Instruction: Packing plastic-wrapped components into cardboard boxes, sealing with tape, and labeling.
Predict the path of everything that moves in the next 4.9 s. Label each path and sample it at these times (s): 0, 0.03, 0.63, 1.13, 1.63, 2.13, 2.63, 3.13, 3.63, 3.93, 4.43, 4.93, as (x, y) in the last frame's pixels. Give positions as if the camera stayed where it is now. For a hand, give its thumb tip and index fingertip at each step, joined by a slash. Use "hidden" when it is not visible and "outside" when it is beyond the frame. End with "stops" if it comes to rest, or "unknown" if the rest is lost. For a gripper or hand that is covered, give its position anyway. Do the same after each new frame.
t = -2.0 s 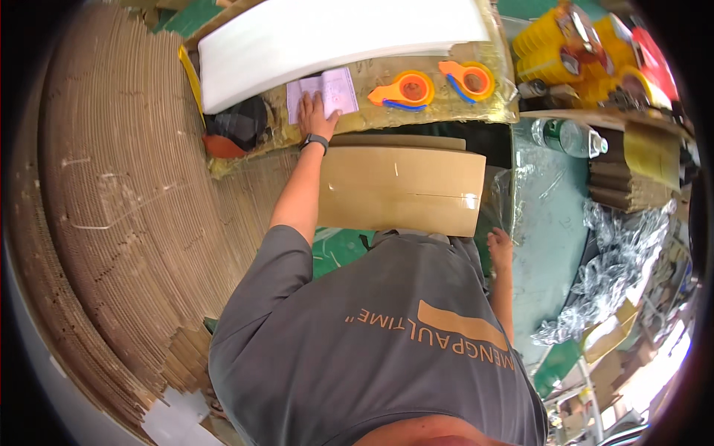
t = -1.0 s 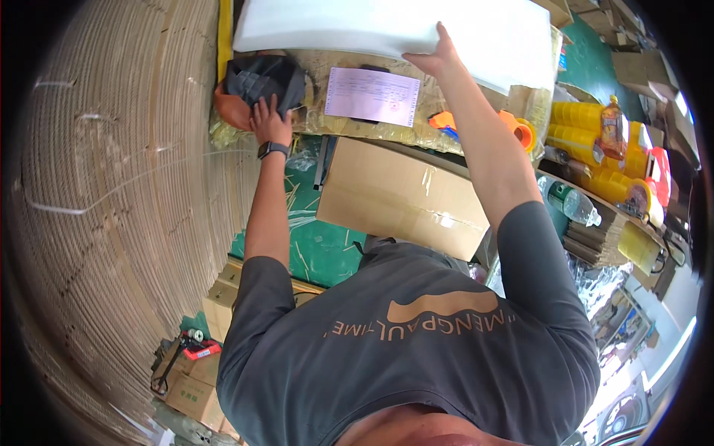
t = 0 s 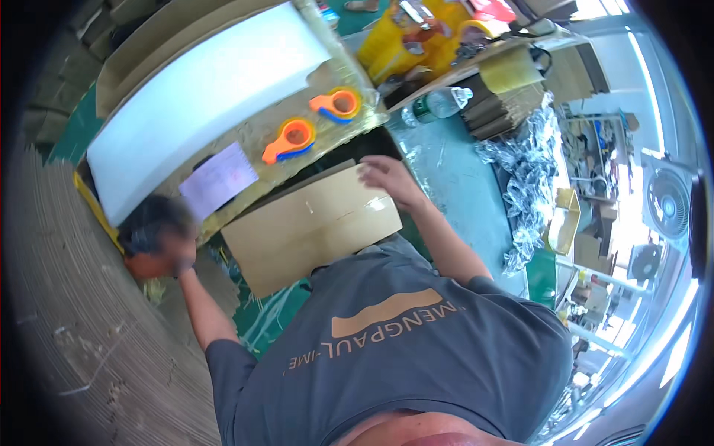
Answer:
black marker: hidden hidden hidden hidden (508, 123) (413, 94) (415, 213) (406, 213) (374, 192) (356, 196) stops
left hand: (193, 224)/(165, 223) (190, 223)/(165, 223) (258, 233)/(233, 228) (311, 246)/(288, 238) (345, 264)/(333, 253) (366, 295)/(356, 284) (429, 213)/(421, 194) (429, 206)/(429, 226) (377, 170)/(363, 158) stops
right hand: (368, 170)/(364, 165) (386, 157)/(383, 150) (542, 66)/(539, 55) (532, 62)/(529, 53) (557, 73)/(550, 65) (411, 100)/(415, 93) (436, 193)/(430, 197) (445, 188)/(442, 195) (402, 175)/(390, 176) (383, 178)/(376, 179) stops

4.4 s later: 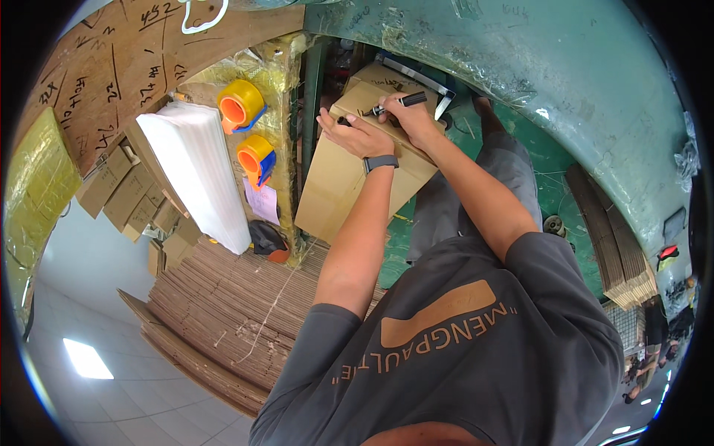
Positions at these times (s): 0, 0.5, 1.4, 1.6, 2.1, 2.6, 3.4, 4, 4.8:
black marker: (397, 104) (401, 104) (414, 101) (412, 100) (412, 99) (415, 98) (420, 99) (424, 101) (431, 101)
right hand: (381, 101)/(380, 105) (385, 97)/(385, 104) (394, 94)/(393, 103) (395, 93)/(395, 102) (396, 92)/(397, 102) (398, 92)/(399, 103) (404, 93)/(404, 102) (410, 95)/(409, 103) (417, 95)/(417, 101)

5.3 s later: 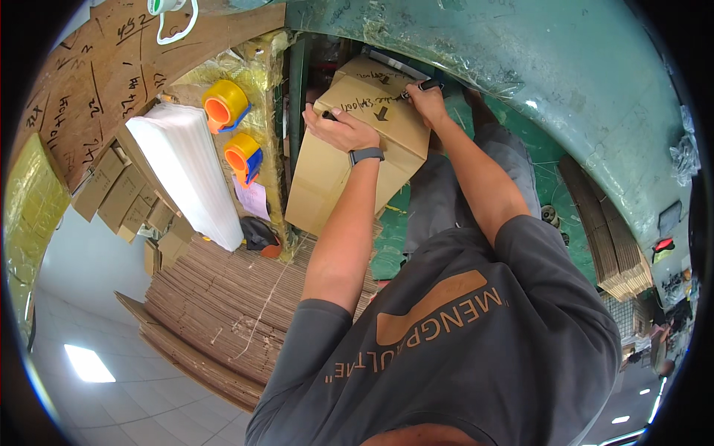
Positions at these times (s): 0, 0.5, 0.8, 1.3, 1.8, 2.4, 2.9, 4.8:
sealed cardboard box: (348, 162) (348, 162) (348, 162) (348, 162) (353, 162) (392, 200) (485, 256) (439, 305)
black marker: (421, 88) (404, 87) (382, 129) (296, 148) (222, 111) hidden hidden hidden
left hand: (334, 107)/(307, 106) (318, 135)/(320, 114) (327, 205)/(320, 191) (274, 218)/(293, 228) (305, 208)/(306, 212) (301, 234)/(312, 215) (447, 247)/(433, 213) (414, 299)/(417, 291)
right hand: (407, 87)/(409, 94) (387, 86)/(389, 97) (326, 171)/(339, 178) (249, 209)/(268, 207) (341, 107)/(369, 81) (474, 210)/(490, 199) (510, 314)/(508, 302) (449, 312)/(453, 315)

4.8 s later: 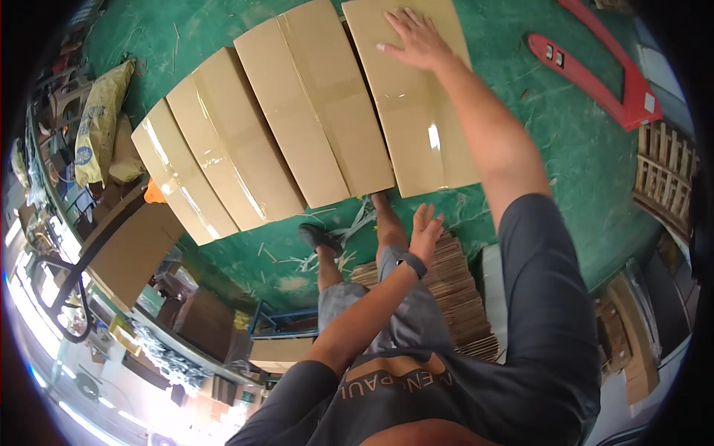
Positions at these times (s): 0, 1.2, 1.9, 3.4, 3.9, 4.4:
sealed cardboard box: (415, 95) (396, 102) (363, 113) hidden hidden hidden
folding cardboard carton: (134, 245) (134, 245) (134, 245) (130, 241) (185, 365) (272, 395)
left hand: (435, 218)/(423, 201) (268, 177)/(247, 163) (309, 358)/(310, 356) (270, 364)/(275, 360) (233, 406)/(236, 414) (273, 436)/(271, 438)
right hand: (384, 50)/(391, 8) (419, 89)/(450, 68) (390, 219)/(398, 206) (139, 308)/(139, 305) (168, 422)/(170, 421) (219, 429)/(225, 431)

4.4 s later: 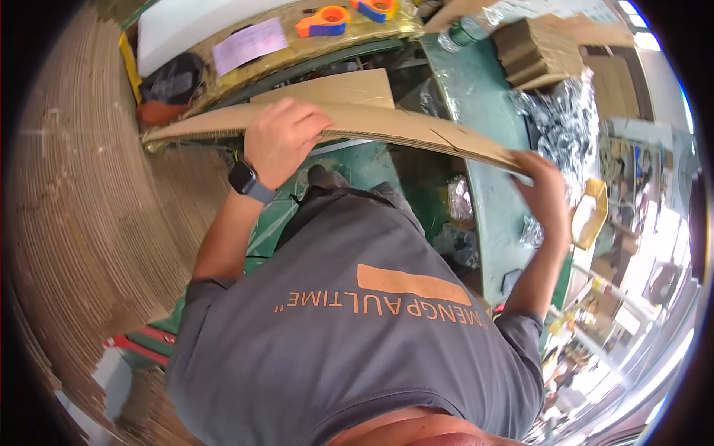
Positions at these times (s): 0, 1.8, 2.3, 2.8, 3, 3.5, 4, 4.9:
folding cardboard carton: (340, 123) (335, 96) (336, 100) (341, 98) (342, 97) (334, 104) (333, 99) (323, 90)
orange and blue tape dispenser: (375, 7) (375, 7) (375, 7) (375, 4) outside (331, 34) (350, 36) (355, 54)
left hand: (313, 135)/(325, 124) (321, 151)/(301, 131) (320, 123)/(315, 104) (332, 95)/(309, 66) (333, 93)/(311, 59) (343, 92)/(316, 56) (340, 91)/(313, 58) (337, 85)/(299, 53)
right hand: (517, 177)/(514, 152) (359, 68)/(350, 49) (357, 83)/(341, 62) (372, 14)/(373, 2) outside (308, 34)/(318, 34) (326, 20)/(337, 25) (368, 35)/(347, 44)

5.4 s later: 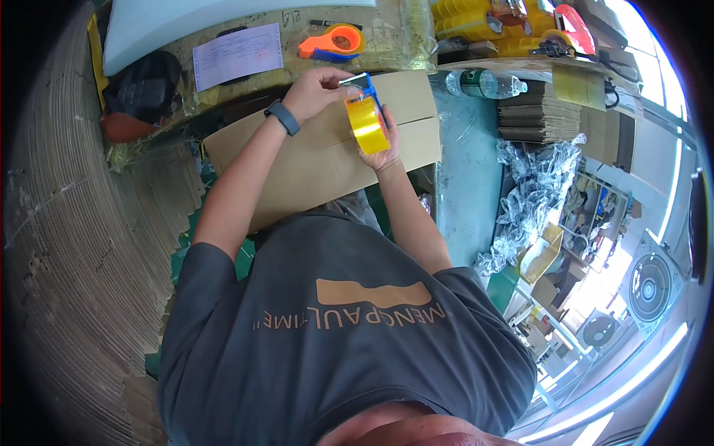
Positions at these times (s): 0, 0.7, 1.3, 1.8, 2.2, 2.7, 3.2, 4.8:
folding cardboard carton: (324, 145) (322, 146) (319, 160) (318, 147) (332, 141) (330, 139) (339, 185) (330, 130)
orange and blue tape dispenser: (367, 117) (370, 112) (333, 71) (374, 210) (365, 205) (449, 180) (404, 211) (441, 112)
left hand: (350, 91)/(352, 79) (316, 146)/(304, 91) (322, 158)/(313, 104) (317, 146)/(308, 92) (322, 143)/(313, 87) (347, 59)/(324, 62) (358, 215)/(352, 173) (212, 145)/(203, 165)
right hand: (386, 106)/(360, 101) (390, 103)/(359, 101) (310, 62)/(320, 63) (372, 207)/(382, 190) (359, 199)/(365, 187) (448, 181)/(445, 155) (417, 209)/(404, 198) (444, 121)/(435, 110)

